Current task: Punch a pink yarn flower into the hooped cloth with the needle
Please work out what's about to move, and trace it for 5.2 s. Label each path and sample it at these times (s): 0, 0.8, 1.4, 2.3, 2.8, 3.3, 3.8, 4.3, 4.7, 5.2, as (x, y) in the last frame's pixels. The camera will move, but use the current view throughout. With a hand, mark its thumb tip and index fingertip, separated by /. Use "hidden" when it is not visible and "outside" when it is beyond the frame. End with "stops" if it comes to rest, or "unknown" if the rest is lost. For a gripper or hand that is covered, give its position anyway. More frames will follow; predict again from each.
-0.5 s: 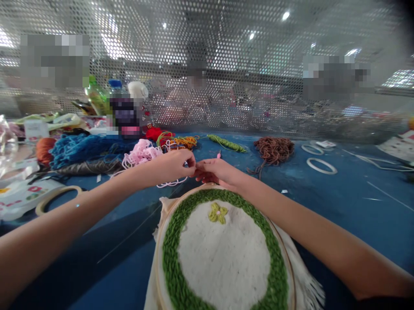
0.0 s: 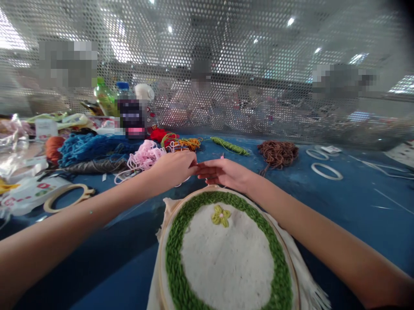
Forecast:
pink yarn: (147, 156) (171, 178) (153, 162) (150, 157) stops
thin wire needle threader: (153, 216) (160, 206) (192, 217) (228, 184) (228, 184) (226, 185) (227, 185) (230, 184) (230, 185) (240, 180)
left hand: (198, 167)/(193, 169) (201, 141)/(199, 146) (186, 111)/(178, 116) (206, 180)/(198, 190) (205, 179)/(200, 187) (206, 180)/(199, 188) (206, 184)/(202, 190) (210, 174)/(201, 184) (213, 165)/(233, 168) (216, 157)/(214, 155)
right hand: (204, 165)/(198, 167) (198, 157)/(194, 156) (181, 153)/(185, 159) (238, 185)/(232, 188) (238, 185)/(230, 187) (234, 189)/(228, 188) (237, 189)/(230, 192) (239, 188)/(231, 191) (239, 190)/(233, 192) (246, 183)/(242, 185)

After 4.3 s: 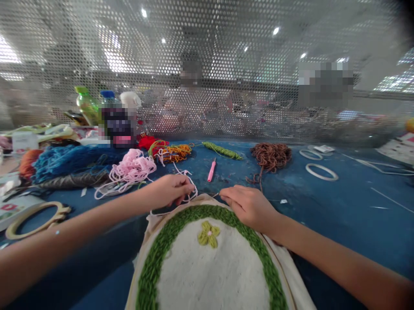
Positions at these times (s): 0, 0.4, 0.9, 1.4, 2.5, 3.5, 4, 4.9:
pink punch needle: (212, 170) (212, 170) (199, 161) (183, 184) (200, 203) (200, 206) (200, 198) (190, 187)
thin wire needle threader: (218, 194) (218, 194) (228, 189) (225, 193) (226, 201) (221, 203) (226, 195) (228, 188)
left hand: (195, 184)/(186, 195) (202, 173)/(222, 174) (201, 165)/(200, 163) (185, 189)/(188, 186) (200, 211)/(201, 206) (197, 214)/(202, 200) (170, 204)/(169, 205) (153, 183)/(151, 195)
right hand: (228, 198)/(220, 200) (228, 200)/(222, 202) (235, 192)/(231, 194) (233, 198)/(230, 202) (236, 210)/(238, 217) (223, 203)/(221, 207) (227, 196)/(227, 199) (236, 190)/(237, 191)

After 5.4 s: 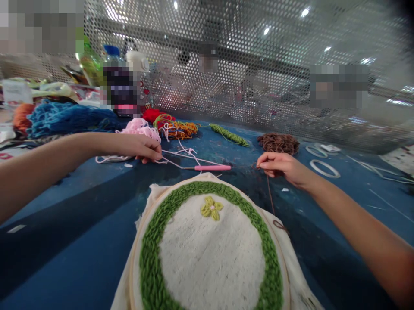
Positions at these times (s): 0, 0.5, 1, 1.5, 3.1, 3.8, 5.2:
pink punch needle: (209, 168) (203, 180) (197, 186) (195, 173) (217, 218) (216, 213) (214, 209)
thin wire needle threader: (247, 167) (235, 168) (248, 163) (234, 150) stops
left hand: (161, 158)/(156, 162) (200, 198)/(190, 203) (194, 208)/(179, 209) (212, 182)/(198, 192) (162, 104)/(162, 109) (137, 82)/(128, 65) unknown
right hand: (259, 166)/(259, 168) (250, 165)/(248, 167) (272, 157)/(273, 157) (231, 172)/(221, 177) (221, 178)/(215, 195) (219, 177)/(213, 192) (218, 178)/(211, 191)

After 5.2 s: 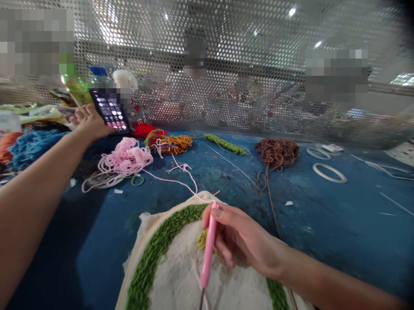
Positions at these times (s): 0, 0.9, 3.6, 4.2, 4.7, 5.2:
embroidery hoop with cloth: (204, 274) (204, 274) (204, 274) (204, 274) (210, 283) (208, 278)
pink punch needle: (208, 253) (207, 253) (226, 233) (225, 234) (229, 230) (228, 231)
black smartphone: hidden (110, 112) hidden (95, 121) stops
right hand: (212, 209)/(205, 229) (211, 207)/(204, 228) (212, 222)/(213, 241) (212, 222)/(216, 245) (223, 207)/(220, 234) (222, 211)/(220, 236)

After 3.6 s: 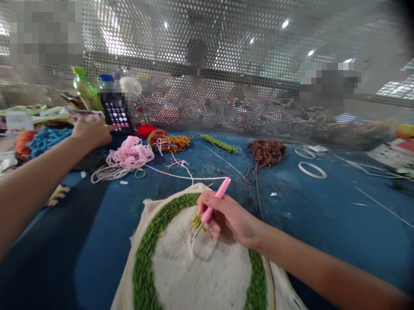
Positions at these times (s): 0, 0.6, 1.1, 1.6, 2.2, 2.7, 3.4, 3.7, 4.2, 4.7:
embroidery hoop with cloth: (201, 260) (201, 260) (204, 261) (202, 258) (202, 258) (202, 258) (202, 258) (202, 258) (206, 258) (198, 229)
pink punch needle: (213, 205) (212, 206) (215, 203) (215, 204) (213, 199) (212, 199) (211, 199) (213, 199) (213, 197) (208, 178)
black smartphone: hidden (114, 119) (114, 119) (114, 119) (116, 113) (118, 110) (118, 110) (120, 121) stops
right hand: (202, 196)/(203, 212) (202, 197)/(205, 214) (212, 187)/(209, 206) (211, 190)/(209, 208) (208, 186)/(204, 205) (207, 186)/(203, 204) (207, 187)/(203, 205) (207, 187)/(204, 205) (208, 186)/(205, 203) (201, 169)/(201, 182)

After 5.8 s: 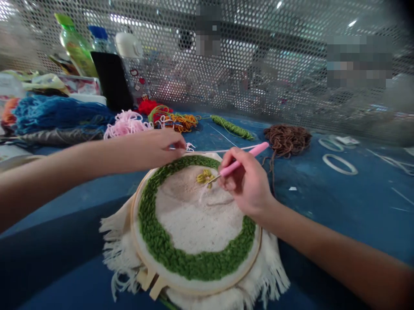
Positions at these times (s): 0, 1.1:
embroidery hoop with cloth: (197, 220) (200, 235)
pink punch needle: (238, 164) (225, 167)
left hand: (182, 154)/(179, 153) (152, 204)/(166, 199)

